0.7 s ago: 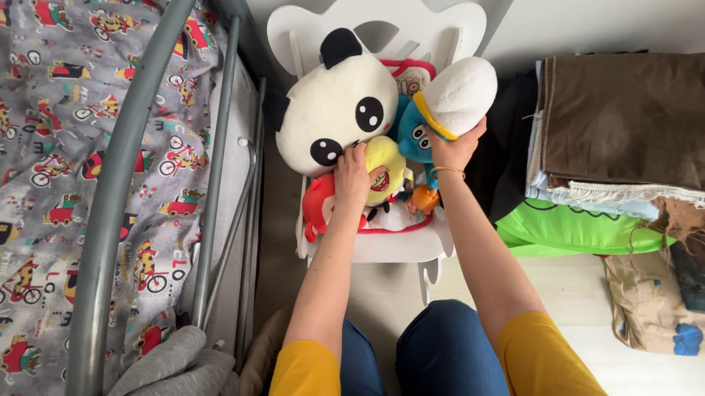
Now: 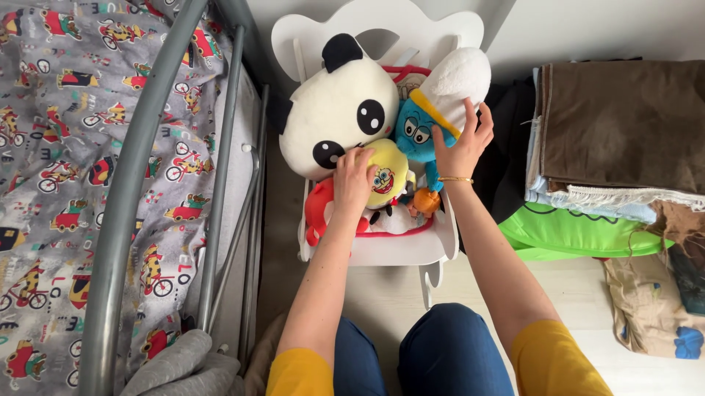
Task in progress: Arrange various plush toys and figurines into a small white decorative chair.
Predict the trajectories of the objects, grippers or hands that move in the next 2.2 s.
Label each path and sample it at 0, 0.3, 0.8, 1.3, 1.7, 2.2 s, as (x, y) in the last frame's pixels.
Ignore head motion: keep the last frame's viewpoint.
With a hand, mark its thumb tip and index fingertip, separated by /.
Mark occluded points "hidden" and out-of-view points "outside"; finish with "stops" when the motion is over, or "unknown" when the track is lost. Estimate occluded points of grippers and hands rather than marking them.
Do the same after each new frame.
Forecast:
white and black panda plush: (338, 113) (338, 113) (338, 113) (338, 113) (335, 110) (345, 84)
left hand: (375, 167)/(371, 149) (375, 167)/(371, 149) (380, 170)/(375, 151) (303, 157)/(267, 141) (307, 160)/(282, 147) (294, 102)/(272, 84)
right hand: (435, 131)/(467, 99) (435, 131)/(464, 99) (416, 142)/(426, 115) (380, 96)/(402, 41) (373, 105)/(390, 51) (389, 93)/(410, 61)

